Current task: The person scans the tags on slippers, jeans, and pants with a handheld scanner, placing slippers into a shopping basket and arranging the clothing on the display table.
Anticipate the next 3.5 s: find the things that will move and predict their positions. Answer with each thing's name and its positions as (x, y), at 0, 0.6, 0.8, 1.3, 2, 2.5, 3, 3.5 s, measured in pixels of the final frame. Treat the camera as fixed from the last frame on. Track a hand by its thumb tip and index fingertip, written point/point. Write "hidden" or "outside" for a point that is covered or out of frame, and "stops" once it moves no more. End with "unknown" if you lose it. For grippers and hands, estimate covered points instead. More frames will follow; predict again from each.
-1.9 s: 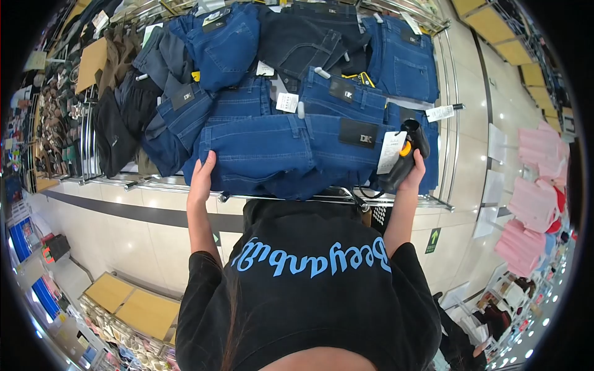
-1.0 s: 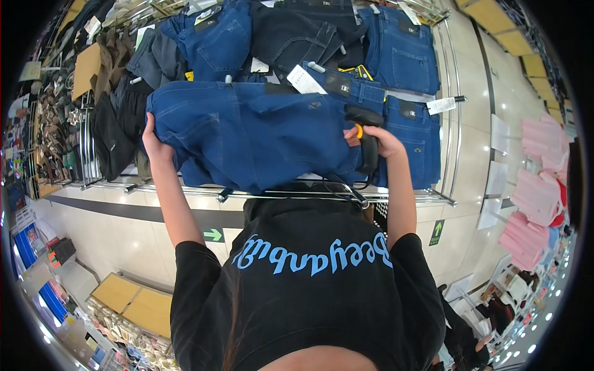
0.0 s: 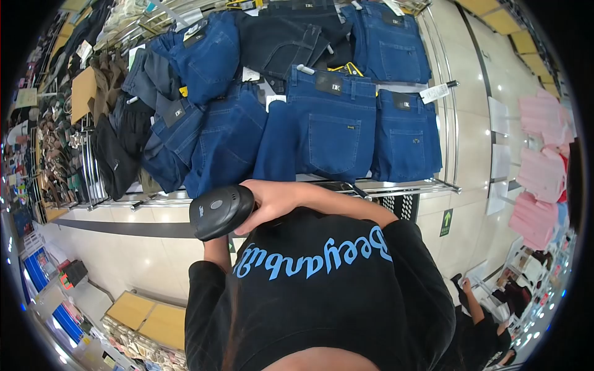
black handheld barcode scanner: (224, 212) (345, 143) (372, 134) (356, 133) (287, 134) (254, 119) (324, 136) (301, 102)
blue jeans with white tag: (243, 148) (255, 147) (280, 121) (270, 136) (248, 216) (287, 235) (273, 181) (299, 169)
left hand: (232, 188)/(254, 176) (188, 148)/(207, 130) (194, 127)/(203, 122) (200, 152)/(207, 144) (189, 272)/(212, 287) (264, 236)/(312, 226) (223, 172)/(219, 147) (283, 155)/(283, 138)
right hand: (239, 237)/(224, 224) (338, 161)/(318, 128) (372, 127)/(356, 110) (350, 131)/(345, 128) (299, 136)/(252, 132) (263, 113)/(229, 126) (347, 135)/(306, 141) (317, 116)/(290, 116)

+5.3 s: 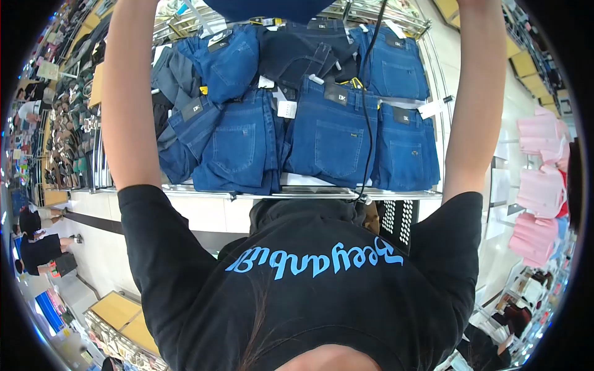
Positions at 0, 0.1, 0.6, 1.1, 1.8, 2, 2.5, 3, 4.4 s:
black handheld barcode scanner: hidden (437, 12) (387, 168) (360, 96) (335, 135) (336, 125) (457, 118) (436, 169) (350, 127)
blue jeans with white tag: hidden (269, 10) (306, 134) (304, 104) (304, 103) (306, 96) (415, 70) (410, 144) (414, 139)
blue jeans with yellow tag: (334, 132) (334, 132) (334, 132) (334, 132) (334, 132) (334, 132) (334, 132) (334, 132) (336, 107)

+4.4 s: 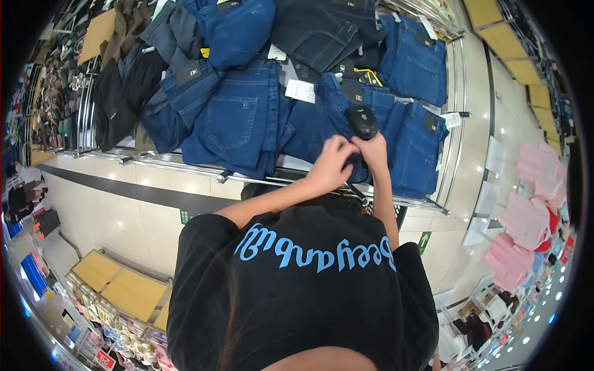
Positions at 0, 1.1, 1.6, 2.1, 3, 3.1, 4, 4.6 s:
black handheld barcode scanner: (362, 123) (334, 125) (420, 151) (424, 166) (357, 144) (383, 124) (319, 154) (284, 180)
blue jeans with yellow tag: (357, 107) (359, 121) (382, 108) (410, 74) (340, 118) (339, 119) (337, 113) (337, 113)
dark blue jeans: (181, 102) (181, 102) (181, 102) (181, 102) (181, 102) (181, 102) (181, 102) (199, 95)
left hand: (347, 167)/(353, 148) (329, 139)/(334, 140) (373, 89)/(376, 82) (367, 77)/(373, 64) (306, 142)/(298, 125) (306, 142)/(298, 126) (252, 160)/(252, 135) (164, 92)/(165, 83)
right hand: (355, 137)/(360, 134) (332, 142)/(342, 121) (410, 147)/(409, 146) (418, 154)/(418, 153) (358, 152)/(364, 136) (377, 137)/(396, 119) (326, 170)/(330, 158) (285, 199)/(294, 179)

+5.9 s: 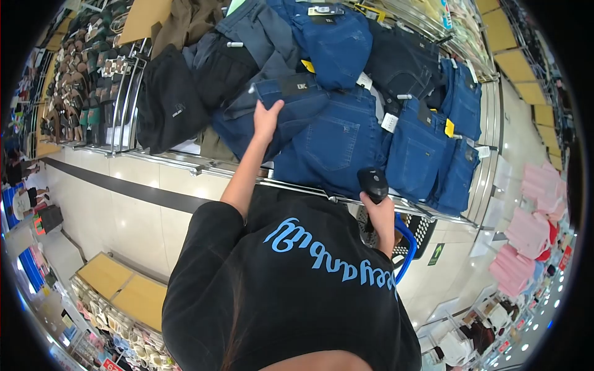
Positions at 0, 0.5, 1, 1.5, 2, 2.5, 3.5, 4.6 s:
black handheld barcode scanner: (373, 185) (330, 159) (357, 169) (417, 207) (419, 197) (382, 183) (475, 140) (365, 188)
dark blue jeans: (277, 109) (292, 125) (307, 123) (342, 131) (335, 129) (292, 115) (363, 72) (331, 139)
left hand: (282, 102)/(272, 96) (323, 166)/(330, 142) (300, 124)/(303, 109) (327, 191)/(339, 137) (301, 89)/(329, 105) (228, 61)/(257, 54) (298, 46)/(309, 31) (288, 165)/(276, 164)
right hand: (364, 196)/(370, 190) (324, 169)/(327, 153) (362, 167)/(358, 145) (430, 232)/(437, 177) (416, 195)/(408, 169) (373, 208)/(368, 162) (481, 138)/(480, 99) (360, 193)/(357, 186)

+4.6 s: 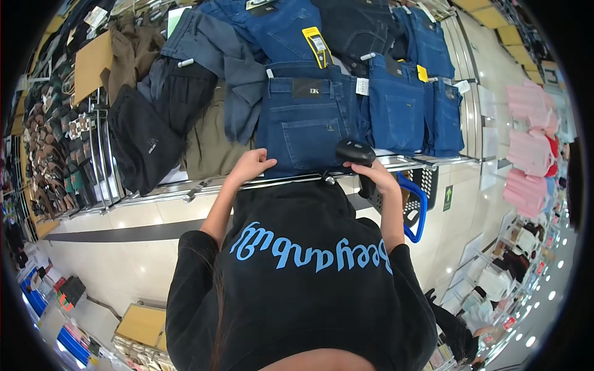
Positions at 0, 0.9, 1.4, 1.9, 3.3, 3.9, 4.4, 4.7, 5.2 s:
black handheld barcode scanner: (357, 158) (356, 149) (356, 150) (353, 145) (347, 140) stops
gray-blue pants: (223, 60) (212, 46) (182, 73) (113, 115) (156, 104) stops
black pants with small logo: (158, 125) (158, 125) (158, 125) (158, 125) (118, 163) (120, 151) (127, 144) (140, 144) (121, 139)
left hand: (274, 161)/(262, 163) (252, 84)/(226, 57) (168, 80)/(162, 72) (127, 137)/(125, 126) (98, 170)/(91, 173) (142, 155)/(121, 149) (155, 144)/(135, 133) (186, 135)/(154, 130) (143, 135)/(123, 117)
right hand: (353, 165)/(349, 159) (348, 160)/(355, 163) (348, 159)/(353, 159) (345, 154)/(351, 154) (341, 148)/(348, 149) stops

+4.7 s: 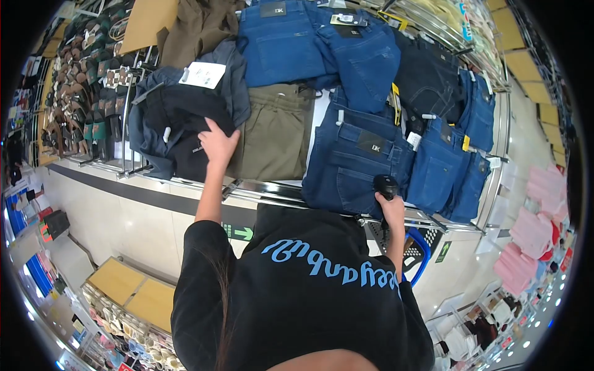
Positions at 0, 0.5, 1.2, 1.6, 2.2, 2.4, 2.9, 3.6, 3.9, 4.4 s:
black handheld barcode scanner: (385, 188) (387, 189) (386, 190) (392, 200) (385, 211) (296, 233) (337, 229) (303, 203) (268, 172) hidden
black pants with small logo: (186, 125) (166, 113) (179, 127) (184, 137) (165, 145) (149, 147) (100, 180) stops
olive green pants: (272, 133) (272, 133) (272, 133) (272, 133) (272, 133) (272, 133) (272, 133) (227, 113) (197, 119) (259, 158)
left hand: (236, 132)/(205, 116) (190, 116)/(175, 91) (215, 142)/(201, 121) (223, 165)/(222, 152) (217, 153)/(199, 128) (198, 149)/(191, 121) (244, 166)/(252, 148) (175, 84)/(198, 83) (148, 98)/(162, 93) (205, 132)/(221, 132)
right hand: (378, 194)/(383, 197) (379, 196)/(383, 197) (379, 197)/(383, 197) (389, 197)/(387, 195) (368, 212)/(377, 206) (293, 231)/(289, 211) (348, 218)/(337, 215) (308, 189)/(296, 189) (275, 163)/(258, 158) (291, 167)/(284, 156)

